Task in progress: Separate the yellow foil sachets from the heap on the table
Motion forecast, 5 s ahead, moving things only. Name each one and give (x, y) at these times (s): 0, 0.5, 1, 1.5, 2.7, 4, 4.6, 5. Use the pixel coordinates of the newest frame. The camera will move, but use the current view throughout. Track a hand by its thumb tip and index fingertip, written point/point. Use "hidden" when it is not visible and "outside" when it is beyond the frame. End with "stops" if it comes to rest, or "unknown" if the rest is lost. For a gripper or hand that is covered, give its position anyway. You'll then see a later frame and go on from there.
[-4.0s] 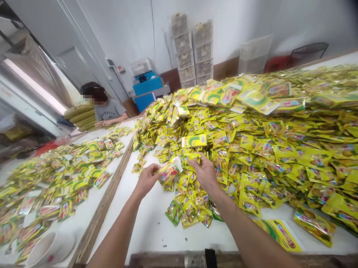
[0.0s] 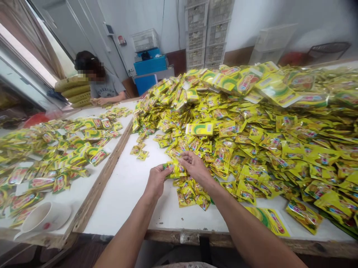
yellow and green carton: (200, 130) (200, 130) (191, 129) (170, 162) (173, 175) (167, 175) (171, 178) (127, 154)
bunch of yellow foil sachets: (176, 168) (191, 152) (188, 156) (198, 148) (185, 159) (179, 162) hidden hidden
left hand: (177, 168)/(175, 167) (195, 138)/(190, 127) (199, 129)/(196, 117) (171, 166)/(169, 161) (172, 170)/(173, 169) (168, 169)/(168, 166) (172, 170)/(173, 168) (130, 153)/(128, 156)
right hand: (177, 161)/(177, 158) (188, 152)/(188, 150) (186, 156)/(184, 153) (190, 149)/(190, 146) (183, 164)/(182, 158) (179, 166)/(184, 156) (172, 171)/(173, 158) (179, 161)/(180, 151)

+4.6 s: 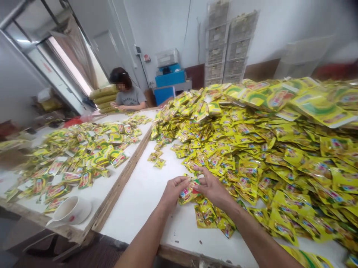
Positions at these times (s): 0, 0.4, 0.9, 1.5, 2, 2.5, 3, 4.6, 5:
yellow and green carton: (189, 192) (146, 160) hidden hidden hidden hidden hidden hidden hidden
bunch of yellow and green sachets: hidden (199, 170) (198, 169) (198, 167) (201, 168) (190, 188) (197, 179) (186, 189) (196, 181)
left hand: (192, 183)/(192, 181) (150, 160)/(147, 162) (167, 133)/(165, 131) (172, 145)/(169, 143) (182, 171)/(178, 178) (184, 190)/(184, 198) (175, 181)/(168, 178) (185, 188)/(184, 186) (195, 178)/(189, 171)
right hand: (192, 184)/(192, 171) (199, 175)/(200, 164) unknown

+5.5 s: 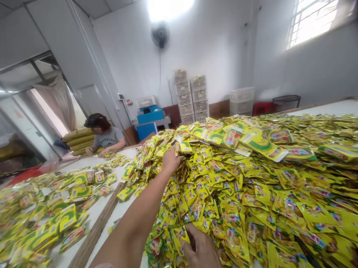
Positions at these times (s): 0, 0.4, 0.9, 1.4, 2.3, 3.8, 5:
bunch of yellow and green sachets: (180, 238) (178, 232) (178, 246) (181, 239) (184, 227) hidden hidden
yellow and green carton: (176, 149) (160, 175) (157, 242) (172, 259) outside (50, 235) outside
left hand: (182, 155)/(174, 149) (162, 172)/(157, 168) (153, 244)/(149, 232) (169, 255)/(169, 242) (163, 254)/(164, 245) (67, 238)/(46, 234) (161, 255)/(152, 240)
right hand: (184, 241)/(186, 244) (183, 232)/(179, 221) (175, 248)/(174, 239) unknown

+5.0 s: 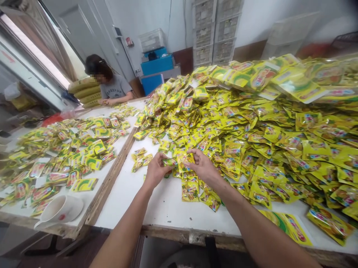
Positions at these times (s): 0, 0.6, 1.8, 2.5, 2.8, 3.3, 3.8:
bunch of yellow foil sachets: (184, 159) (180, 165) (195, 155) (193, 155) (181, 169) (182, 167) (191, 158)
yellow and green carton: (187, 103) (187, 103) (189, 99) (175, 143) (165, 170) (166, 156) (172, 175)
left hand: (175, 167)/(167, 160) (175, 160)/(171, 162) (190, 104)/(180, 99) (163, 140)/(159, 136) (166, 174)/(166, 162) (164, 157)/(158, 147) (172, 168)/(169, 165)
right hand: (184, 163)/(185, 155) (181, 164)/(184, 160) (193, 152)/(192, 153) (188, 155)/(190, 152) (177, 175)/(171, 163) (175, 171)/(171, 165) (187, 158)/(187, 153)

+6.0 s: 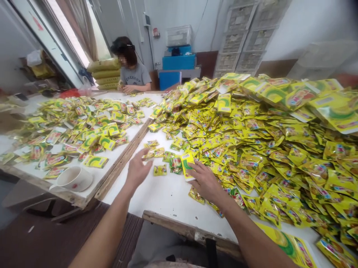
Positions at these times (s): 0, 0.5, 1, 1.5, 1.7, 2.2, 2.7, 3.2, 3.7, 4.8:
yellow and green carton: (188, 165) (150, 169) (144, 183) (142, 187) (138, 187) (141, 188) (148, 189) (159, 184) (161, 190) hidden
green foil sachet: (176, 165) (174, 163) (152, 161) (151, 172) (146, 173) (151, 174) hidden hidden hidden hidden
yellow foil sachet: hidden hidden hidden (160, 171) (160, 170) (162, 167) (159, 170) (167, 169) hidden hidden
left hand: (154, 159)/(151, 148) (154, 169)/(151, 164) (146, 179)/(148, 172) (142, 179)/(147, 176) (139, 180)/(142, 176) (142, 181)/(146, 178) (151, 181)/(155, 175) (160, 177)/(162, 171) (168, 181)/(170, 176) (167, 166)/(165, 168)
right hand: (190, 182)/(184, 173) (175, 156)/(176, 152) (154, 161)/(161, 161) (157, 164)/(157, 164) (161, 170)/(162, 169) (158, 167)/(161, 165) (160, 171)/(160, 164) (168, 170)/(171, 173) (164, 180)/(165, 175) (178, 164)/(178, 160)

